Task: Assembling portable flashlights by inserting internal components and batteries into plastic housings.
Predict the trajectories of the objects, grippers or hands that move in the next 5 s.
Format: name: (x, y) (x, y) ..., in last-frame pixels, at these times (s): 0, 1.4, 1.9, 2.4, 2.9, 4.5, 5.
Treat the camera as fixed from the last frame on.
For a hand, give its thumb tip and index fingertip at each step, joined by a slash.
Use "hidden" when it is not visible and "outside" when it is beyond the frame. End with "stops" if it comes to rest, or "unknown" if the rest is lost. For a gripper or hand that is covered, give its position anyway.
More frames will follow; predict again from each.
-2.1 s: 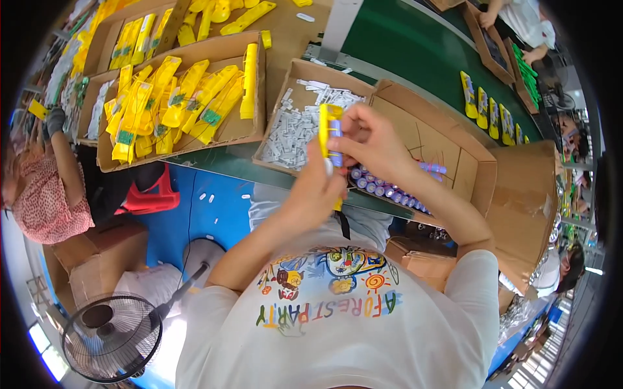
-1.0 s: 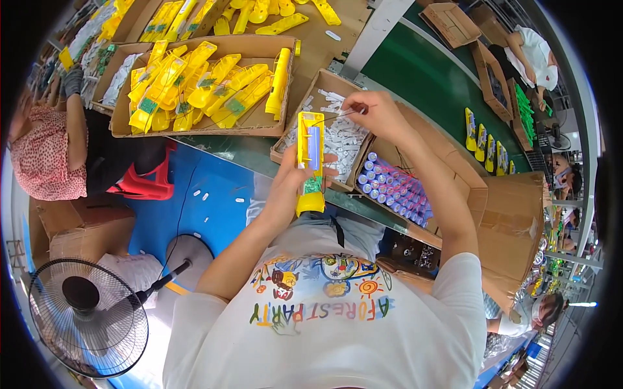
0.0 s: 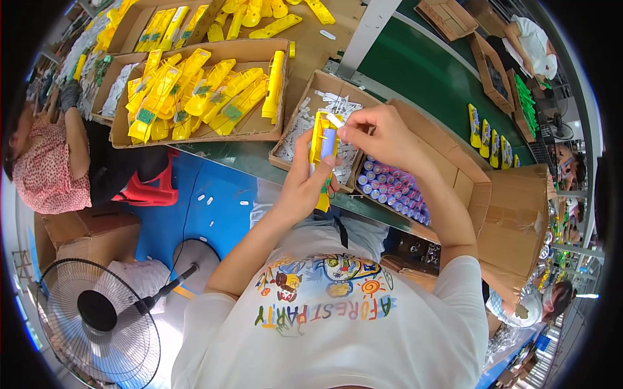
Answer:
yellow flashlight housing: (325, 159) (364, 164) (463, 127) (477, 123) stops
yellow flashlight housing: (274, 85) (274, 85) (274, 85) (274, 85) (263, 76) (377, 180) (287, 144)
purple cylindrical battery: (328, 144) (368, 154) (466, 120) (477, 119) stops
purple cylindrical battery: hidden hidden hidden hidden hidden (392, 172) (283, 125)
small white plastic insert: (335, 121) (364, 131) hidden hidden hidden hidden hidden
left hand: (330, 156)/(320, 131) (358, 171)/(364, 152) (273, 95)/(262, 95) (263, 104)/(257, 99) (279, 88)/(271, 73) (373, 195)/(379, 160) (294, 148)/(285, 132)
right hand: (344, 130)/(350, 134) (375, 135)/(370, 124) (471, 106)/(470, 104) (365, 130)/(360, 124) (351, 149)/(343, 140) (381, 163)/(390, 152) (333, 118)/(332, 112)

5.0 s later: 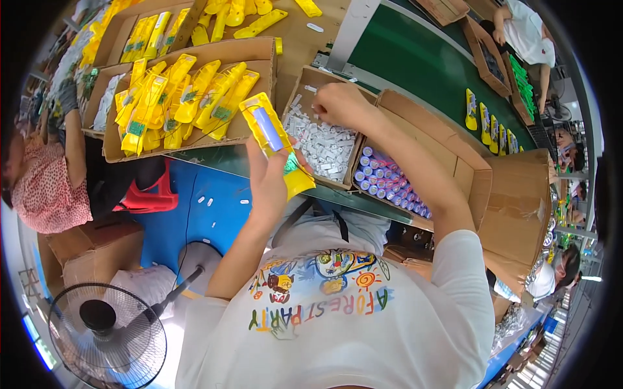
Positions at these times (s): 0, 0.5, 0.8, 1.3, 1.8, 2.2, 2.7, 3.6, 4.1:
yellow flashlight housing: (275, 146) (304, 157) (309, 153) (325, 149) (471, 97) (457, 100) (468, 105) stops
yellow flashlight housing: (143, 115) (143, 115) (143, 115) (143, 115) (173, 99) (199, 87) (310, 120) (332, 174) (293, 167)
purple cylindrical battery: (268, 129) (298, 142) (305, 137) (326, 134) (476, 90) (474, 93) (469, 100) stops
purple cylindrical battery: hidden hidden hidden hidden hidden hidden hidden (352, 164) (332, 170)
left hand: (284, 148)/(274, 132) (308, 157)/(307, 141) (318, 150)/(312, 138) (333, 153)/(327, 138) (145, 103)/(132, 92) (191, 113)/(176, 91) (328, 129)/(320, 101) (333, 183)/(338, 158) (295, 174)/(303, 151)
right hand: (324, 111)/(323, 106) (319, 100)/(316, 99) (321, 107)/(326, 106) (334, 102)/(344, 103) (472, 72)/(470, 70) (446, 74)/(443, 68) (361, 150)/(350, 140) (365, 174)/(362, 159) (342, 160)/(332, 151)

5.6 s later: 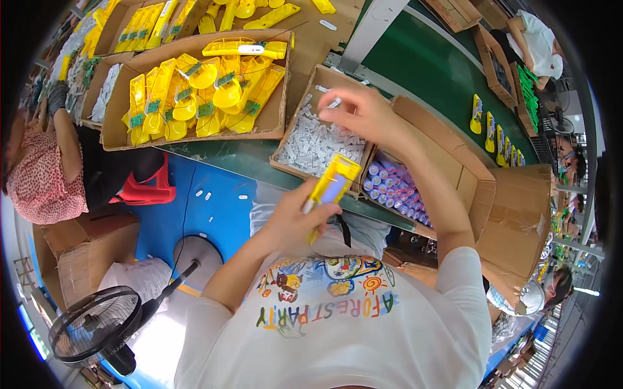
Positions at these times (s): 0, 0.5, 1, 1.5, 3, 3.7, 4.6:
yellow flashlight housing: (329, 194) (309, 168) (327, 173) (323, 169) (476, 114) stops
yellow flashlight housing: (245, 49) (245, 49) (245, 49) (245, 49) (333, 149) (332, 154) (314, 164)
purple cylindrical battery: (333, 189) (305, 149) (330, 158) (328, 159) (478, 109) stops
purple cylindrical battery: hidden hidden hidden hidden hidden (388, 162) (313, 151)
small white plastic insert: (334, 103) (333, 105) (343, 123) (330, 131) hidden hidden hidden
left hand: (338, 214)/(332, 188) (314, 163)/(315, 151) (338, 176)/(338, 159) (338, 179)/(335, 157) (349, 171)/(350, 139) (339, 171)/(336, 147) (330, 181)/(322, 146)
right hand: (331, 122)/(337, 133) (334, 108)/(334, 104) (347, 107)/(346, 105) (341, 133)/(353, 132) (380, 159)/(376, 143) (387, 158)/(386, 155) (331, 142)/(331, 130)

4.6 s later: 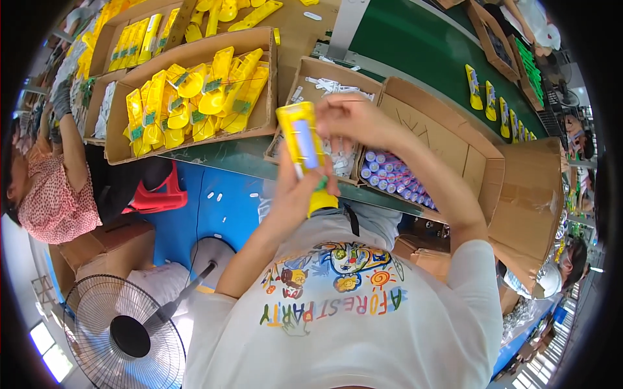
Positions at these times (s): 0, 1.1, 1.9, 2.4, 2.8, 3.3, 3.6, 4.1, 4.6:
yellow flashlight housing: (307, 156) (305, 168) (440, 67) hidden hidden hidden hidden hidden hidden
yellow flashlight housing: hidden (228, 76) (228, 76) (244, 61) (327, 112) (279, 130) (315, 138) (339, 152) (339, 150)
purple cylindrical battery: (305, 143) (305, 154) (450, 58) hidden hidden hidden hidden hidden hidden
purple cylindrical battery: hidden hidden (396, 135) (396, 135) (396, 135) (396, 135) (396, 135) (399, 119) (370, 124)
left hand: (324, 171)/(314, 137) (311, 177)/(307, 148) (259, 96)/(251, 84) (252, 84)/(227, 63) (335, 143)/(321, 102) (312, 142)/(289, 112) (320, 151)/(308, 119) (344, 163)/(340, 137) (347, 166)/(336, 130)
right hand: (323, 132)/(323, 120) (309, 112)/(307, 108) (454, 48)/(449, 40) (414, 58)/(407, 52) (330, 141)/(328, 130) (333, 137)/(330, 131) (326, 156)/(330, 151) (399, 126)/(394, 115) (377, 136)/(377, 122)

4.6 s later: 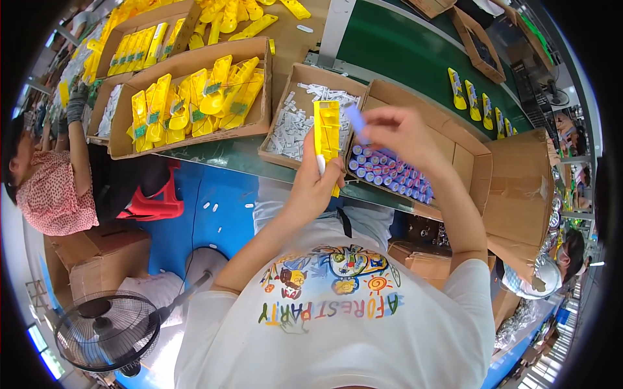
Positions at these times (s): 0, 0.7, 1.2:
yellow flashlight housing: (328, 146) (263, 144) (304, 155)
purple cylindrical battery: (357, 124) (256, 131) (305, 137)
left hand: (337, 162)/(326, 129) (275, 154)/(267, 132) (310, 150)/(308, 138)
right hand: (365, 134)/(364, 122) (305, 101)/(300, 99) (309, 99)/(301, 94)

